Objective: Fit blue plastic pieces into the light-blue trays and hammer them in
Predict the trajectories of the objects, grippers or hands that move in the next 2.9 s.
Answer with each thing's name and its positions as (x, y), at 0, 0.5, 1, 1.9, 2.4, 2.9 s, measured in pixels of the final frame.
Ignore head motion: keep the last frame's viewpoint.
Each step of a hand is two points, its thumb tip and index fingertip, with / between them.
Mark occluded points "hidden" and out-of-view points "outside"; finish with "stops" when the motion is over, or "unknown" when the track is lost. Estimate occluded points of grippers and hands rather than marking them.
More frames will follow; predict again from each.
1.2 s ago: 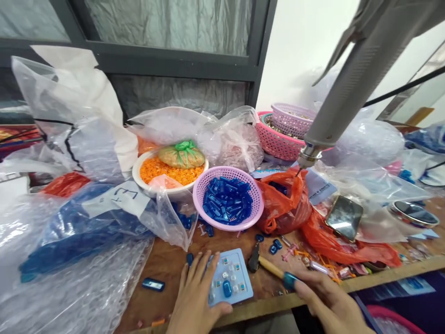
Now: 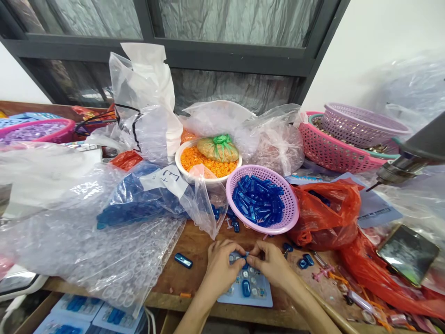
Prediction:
small blue plastic cap piece: (244, 259) (243, 260) (256, 260) stops
left hand: (238, 261)/(244, 257) (239, 261)/(245, 258) (243, 256)/(246, 250) (226, 264)/(231, 263) (204, 256)/(209, 252) (207, 262)/(213, 261)
right hand: (249, 260)/(252, 261) (251, 258)/(251, 261) (353, 209)/(347, 206) (331, 212)/(323, 203) (315, 239)/(312, 229) unknown

